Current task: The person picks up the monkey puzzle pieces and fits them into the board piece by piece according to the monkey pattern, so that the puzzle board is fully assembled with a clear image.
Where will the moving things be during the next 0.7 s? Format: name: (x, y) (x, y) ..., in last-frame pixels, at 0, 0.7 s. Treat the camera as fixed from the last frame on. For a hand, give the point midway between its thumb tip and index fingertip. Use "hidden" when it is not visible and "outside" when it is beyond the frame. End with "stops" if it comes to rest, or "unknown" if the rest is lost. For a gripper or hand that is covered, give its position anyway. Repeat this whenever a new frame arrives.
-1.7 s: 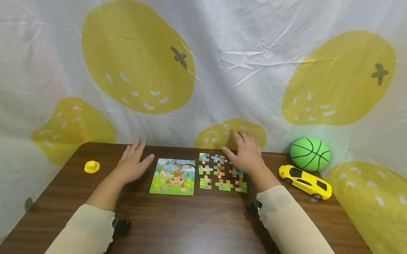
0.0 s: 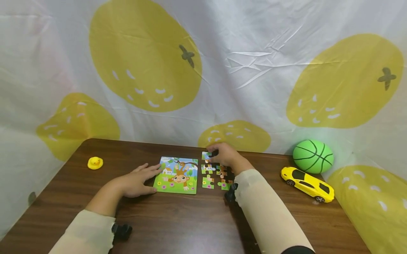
sky and leaves corner puzzle piece: (207, 156) (187, 157)
right hand: (210, 154) (192, 155)

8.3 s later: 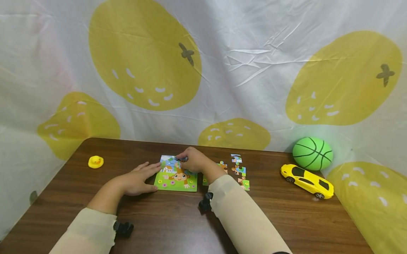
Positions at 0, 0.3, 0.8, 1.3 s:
right hand: (182, 160) (182, 160) (181, 159) (191, 147)

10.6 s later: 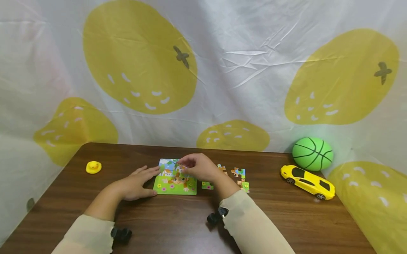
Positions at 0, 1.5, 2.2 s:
house and fence puzzle piece: (177, 167) (166, 171) (165, 172)
right hand: (184, 166) (170, 171) (170, 169)

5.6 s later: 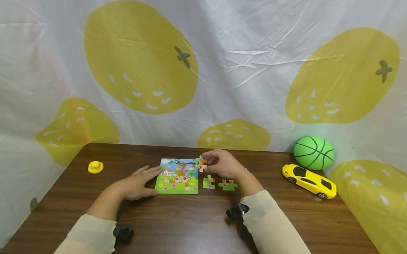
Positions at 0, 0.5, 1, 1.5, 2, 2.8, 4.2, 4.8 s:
monkey body center puzzle piece: (201, 164) (185, 170) (181, 172) stops
right hand: (205, 160) (188, 164) (184, 171) (183, 172) (182, 172) (181, 171) (238, 162) (242, 167)

